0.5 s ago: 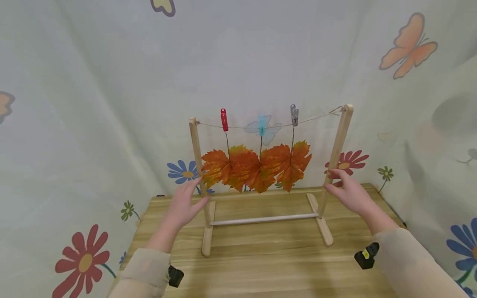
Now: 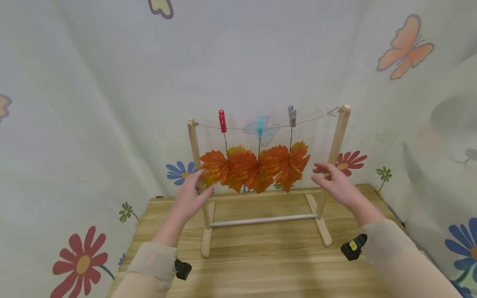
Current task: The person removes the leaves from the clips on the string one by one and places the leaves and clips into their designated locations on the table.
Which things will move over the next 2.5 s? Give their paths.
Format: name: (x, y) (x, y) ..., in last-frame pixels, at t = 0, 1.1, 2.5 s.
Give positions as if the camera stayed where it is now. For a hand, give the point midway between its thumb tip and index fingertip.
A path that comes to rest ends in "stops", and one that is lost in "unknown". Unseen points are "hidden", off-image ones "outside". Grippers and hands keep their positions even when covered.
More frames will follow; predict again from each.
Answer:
left hand: (207, 177) (218, 153) (226, 142)
right hand: (307, 169) (276, 156) (240, 126)

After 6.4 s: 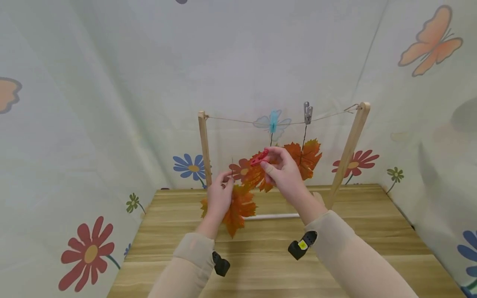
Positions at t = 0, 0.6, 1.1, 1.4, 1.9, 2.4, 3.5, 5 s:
orange maple leaf: (234, 208) (234, 221) (237, 224) (234, 225) (227, 233) (226, 240) (224, 244) (231, 256)
red clip: (259, 158) (283, 190) (292, 196) (295, 201) (304, 210) (313, 223) (317, 240) (312, 245)
left hand: (229, 174) (239, 193) (243, 202) (245, 208) (245, 220) (248, 228) (247, 240) (249, 232)
right hand: (259, 155) (281, 185) (290, 193) (294, 198) (302, 207) (310, 220) (315, 236) (312, 236)

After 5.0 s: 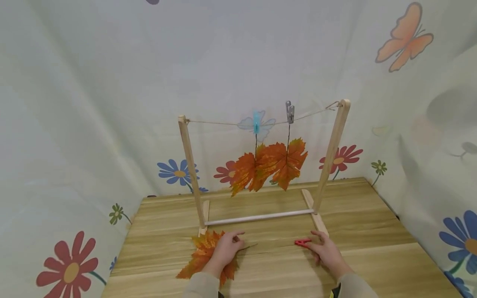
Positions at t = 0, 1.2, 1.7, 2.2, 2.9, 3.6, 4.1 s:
left hand: (240, 235) (225, 189) (223, 171) (224, 156) (241, 142) (251, 139) (255, 138)
right hand: (302, 234) (300, 185) (300, 167) (303, 152) (294, 137) (278, 131) (266, 125)

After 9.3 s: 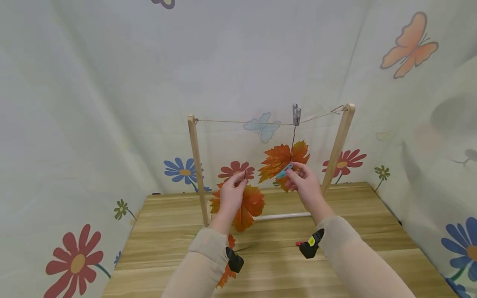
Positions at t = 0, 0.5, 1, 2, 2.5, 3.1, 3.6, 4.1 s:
orange maple leaf: (243, 204) (246, 215) (245, 220) (234, 232) (235, 239) (232, 251) (227, 255) (219, 251)
light blue clip: (283, 172) (288, 183) (294, 195) (301, 221) (303, 232) (305, 245) (306, 248) (306, 250)
left hand: (243, 175) (245, 182) (243, 186) (236, 193) (238, 199) (236, 209) (238, 224) (238, 232)
right hand: (282, 166) (287, 177) (293, 190) (299, 218) (301, 228) (303, 238) (305, 242) (304, 245)

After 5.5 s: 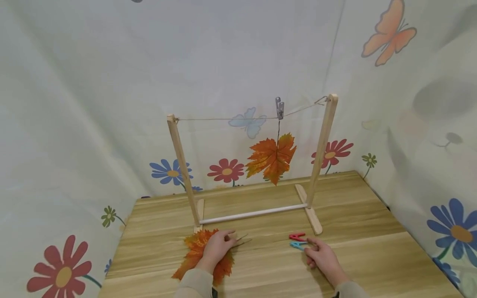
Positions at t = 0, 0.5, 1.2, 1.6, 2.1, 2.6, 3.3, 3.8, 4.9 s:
left hand: (232, 232) (231, 224) (230, 205) (226, 192) (224, 179) (226, 165) (232, 153) (244, 143) (270, 133)
right hand: (299, 242) (302, 229) (305, 209) (307, 195) (307, 177) (304, 162) (299, 144) (293, 130) (278, 107)

